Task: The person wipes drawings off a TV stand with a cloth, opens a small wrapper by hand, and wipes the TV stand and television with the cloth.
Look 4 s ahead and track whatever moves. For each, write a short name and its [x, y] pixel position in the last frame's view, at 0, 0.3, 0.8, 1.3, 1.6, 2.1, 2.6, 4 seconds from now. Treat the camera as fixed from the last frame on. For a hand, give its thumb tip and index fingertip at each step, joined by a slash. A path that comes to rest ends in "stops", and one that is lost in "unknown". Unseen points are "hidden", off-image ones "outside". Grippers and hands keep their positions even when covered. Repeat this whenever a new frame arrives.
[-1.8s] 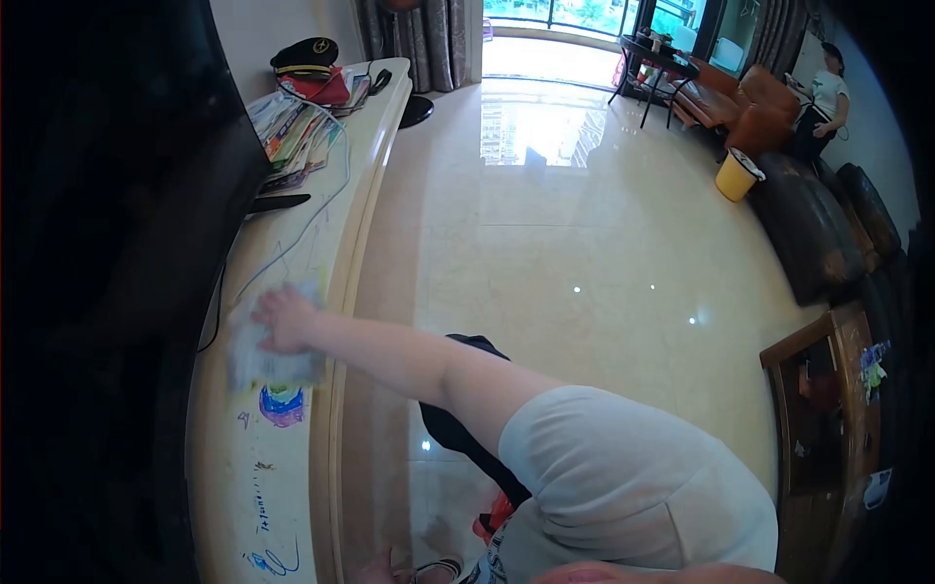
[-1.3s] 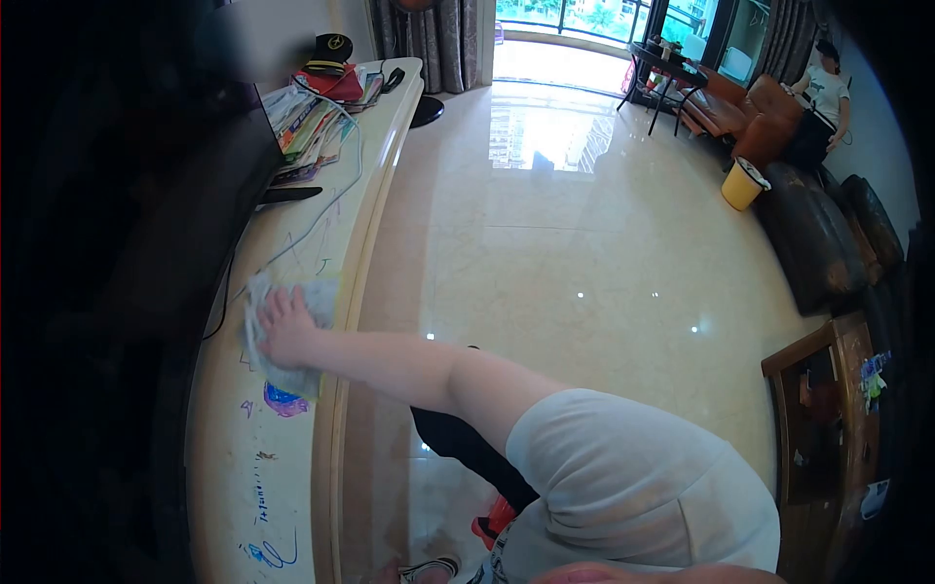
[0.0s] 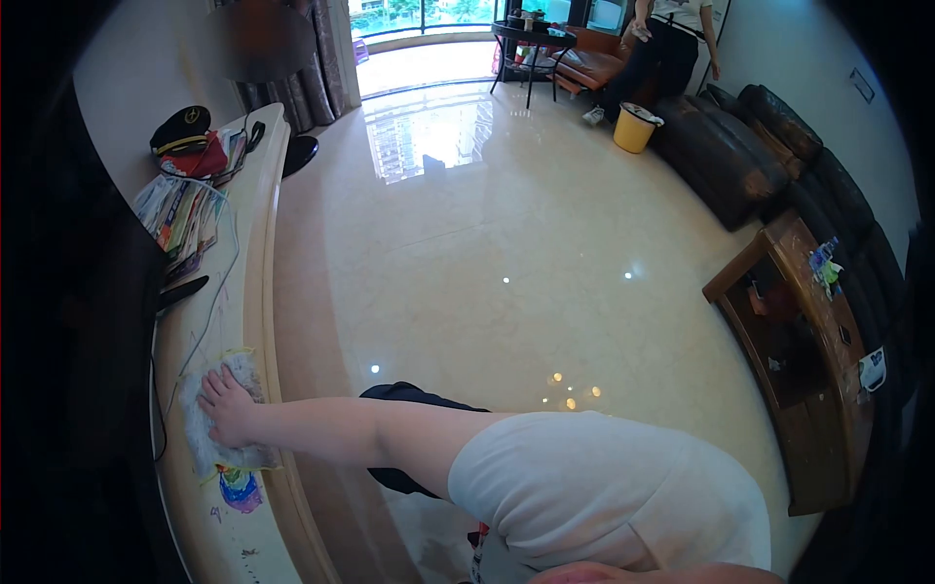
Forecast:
gray cloth with yellow trim: [229, 413] [232, 493] outside [211, 423] [211, 428] outside outside hidden
right hand: [212, 437]/[201, 398] [223, 531]/[199, 501] outside [205, 427]/[187, 397] [204, 437]/[189, 405] outside [240, 525]/[225, 526] [242, 528]/[225, 528]

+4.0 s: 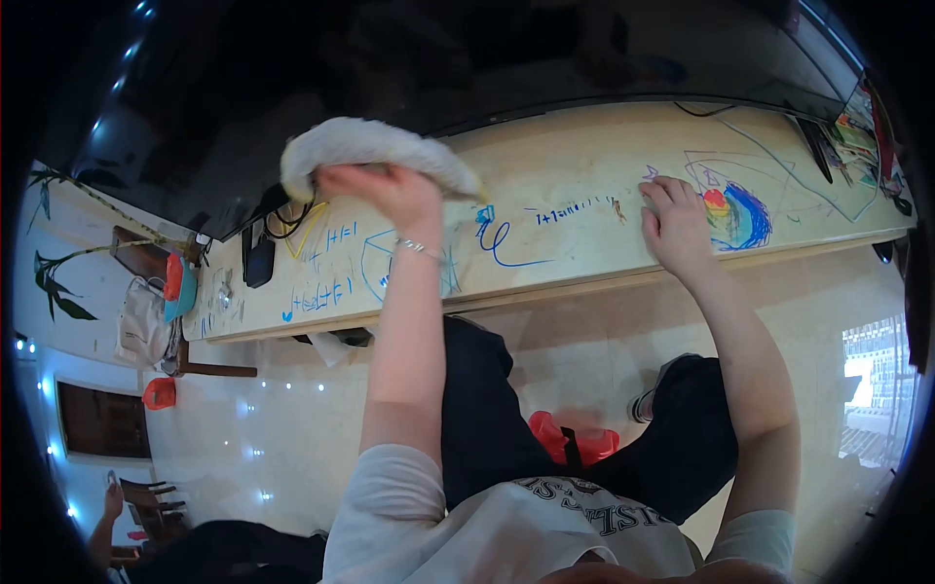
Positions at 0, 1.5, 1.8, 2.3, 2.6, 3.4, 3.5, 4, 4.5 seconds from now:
gray cloth with yellow trim: [377, 152] [496, 116] [483, 78] [504, 118] [514, 92] [473, 119] [513, 102] [456, 143] [515, 224]
left hand: [384, 143]/[313, 153] [509, 114]/[486, 92] [481, 51]/[450, 41] [501, 108]/[482, 99] [504, 75]/[492, 69] [467, 100]/[452, 92] [504, 86]/[493, 79] [437, 130]/[420, 129] [484, 175]/[495, 172]
right hand: [652, 212]/[648, 188] [652, 213]/[654, 191] [652, 214]/[654, 192] [651, 215]/[654, 194] [652, 215]/[655, 193] [659, 215]/[654, 199] [659, 215]/[654, 200] [654, 216]/[652, 200] [551, 207]/[554, 205]

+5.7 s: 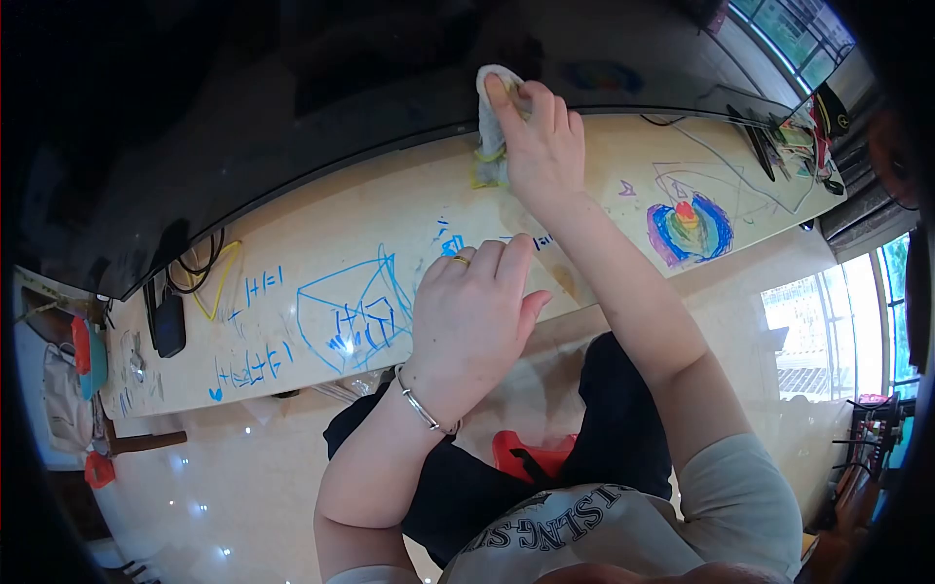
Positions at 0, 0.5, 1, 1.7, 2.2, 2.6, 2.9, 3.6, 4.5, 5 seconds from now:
gray cloth with yellow trim: [495, 123] [500, 133] [500, 118] [502, 137] [497, 134] [497, 131] [492, 123] [495, 96] [584, 103] [624, 125]
left hand: [542, 298]/[526, 244] [538, 307]/[525, 257] [542, 309]/[529, 259] [548, 311]/[536, 263] [547, 314]/[535, 265] [548, 313]/[535, 265] [545, 314]/[532, 267] [548, 315]/[536, 267] [546, 312]/[538, 266] [551, 314]/[544, 269]
right hand: [515, 131]/[493, 84] [518, 149]/[495, 104] [522, 130]/[496, 80] [520, 154]/[500, 105] [516, 157]/[497, 106] [509, 149]/[497, 98] [510, 137]/[494, 86] [513, 119]/[501, 62] [599, 111]/[625, 68] [627, 125]/[665, 96]

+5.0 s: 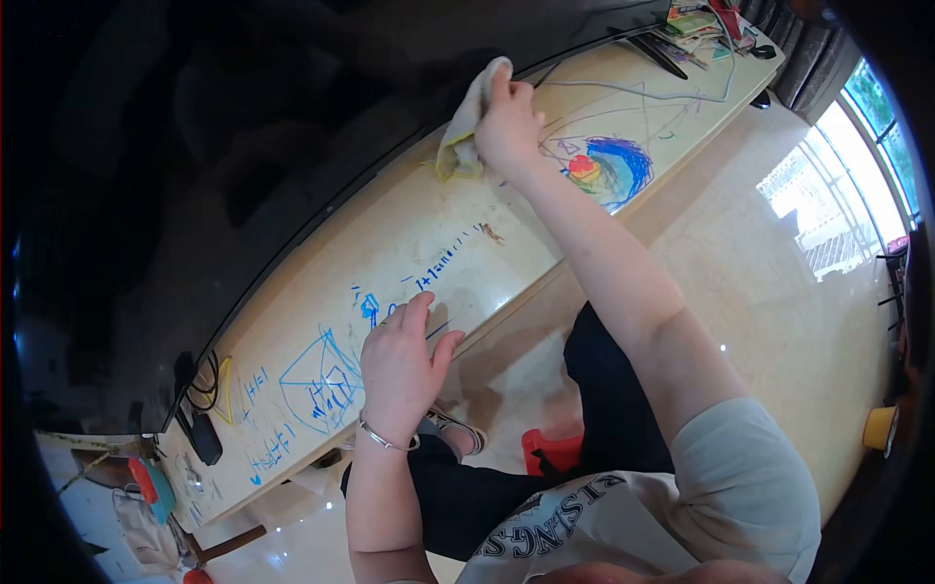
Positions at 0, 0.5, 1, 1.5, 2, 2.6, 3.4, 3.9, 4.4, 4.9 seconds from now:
gray cloth with yellow trim: [470, 120] [459, 117] [467, 121] [467, 123] [484, 106] [427, 115] [464, 78] [442, 99] [382, 153] [363, 120]
left hand: [451, 335]/[427, 301] [459, 336]/[437, 301] [461, 340]/[440, 307] [460, 341]/[441, 307] [463, 347]/[440, 311] [464, 340]/[441, 304] [456, 359]/[435, 323] [454, 360]/[431, 326] [439, 367]/[413, 332] [435, 366]/[407, 331]
right hand: [474, 118]/[496, 68] [475, 118]/[482, 70] [490, 123]/[484, 74] [484, 132]/[478, 86] [488, 112]/[495, 64] [442, 129]/[448, 80] [467, 112]/[468, 63] [451, 116]/[445, 71] [390, 179]/[357, 144] [377, 137]/[351, 96]

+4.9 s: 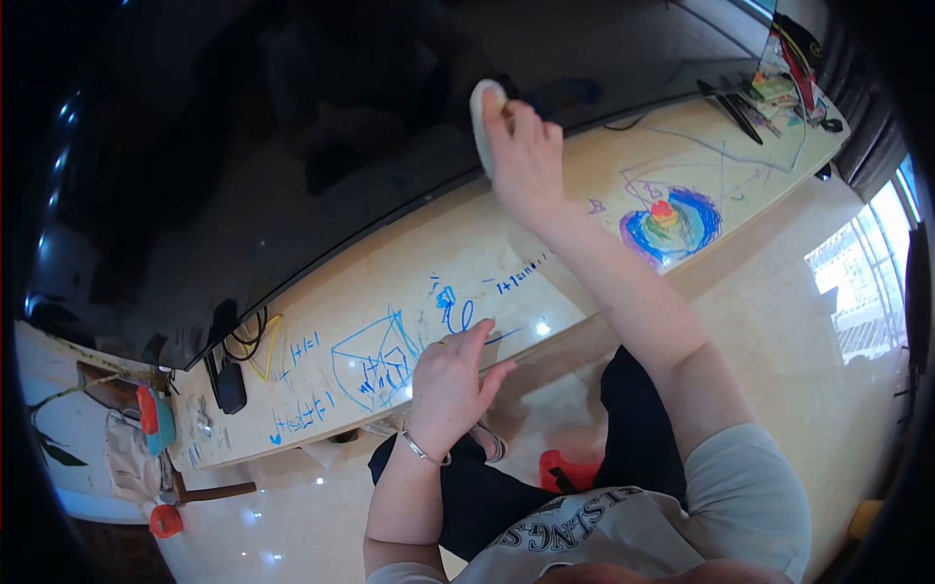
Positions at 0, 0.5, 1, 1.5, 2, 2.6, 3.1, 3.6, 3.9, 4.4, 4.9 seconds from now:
gray cloth with yellow trim: [486, 124] [448, 137] [455, 168] [388, 186] [531, 140] [432, 152] [394, 192] [576, 124] [525, 119] [513, 144] [561, 104]
left hand: [507, 366]/[488, 328] [504, 381]/[484, 340] [502, 389]/[484, 347] [510, 385]/[493, 344] [502, 393]/[483, 353] [527, 366]/[512, 332] [514, 355]/[502, 340] [491, 357]/[473, 353] [498, 357]/[481, 347] [491, 385]/[470, 378] [476, 389]/[457, 383]
right hand: [494, 143]/[482, 99] [468, 139]/[433, 103] [475, 174]/[433, 148] [409, 200]/[361, 187] [543, 152]/[534, 108] [456, 174]/[427, 139] [412, 209]/[372, 191] [590, 68]/[611, 45] [526, 107]/[528, 87] [531, 100]/[528, 68] [541, 98]/[580, 78]

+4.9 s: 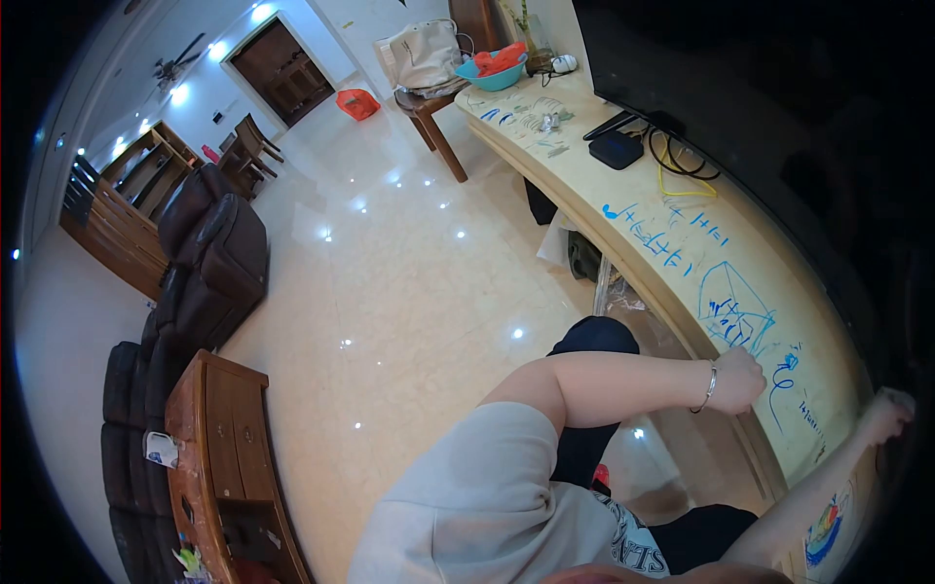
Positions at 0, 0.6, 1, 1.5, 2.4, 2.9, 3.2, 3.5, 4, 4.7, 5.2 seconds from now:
gray cloth with yellow trim: [891, 406] [862, 352] [878, 446] [863, 305] [878, 412] [847, 316] [871, 392] [874, 431] [842, 319] [873, 420] [842, 306]
left hand: [738, 412]/[738, 394] [742, 411]/[743, 391] [746, 428]/[748, 410] [738, 408]/[738, 388] [737, 412]/[738, 393] [740, 409]/[741, 389] [748, 421]/[751, 400] [741, 419]/[744, 399] [736, 405]/[737, 384] [735, 425]/[737, 404] [740, 418]/[743, 397]

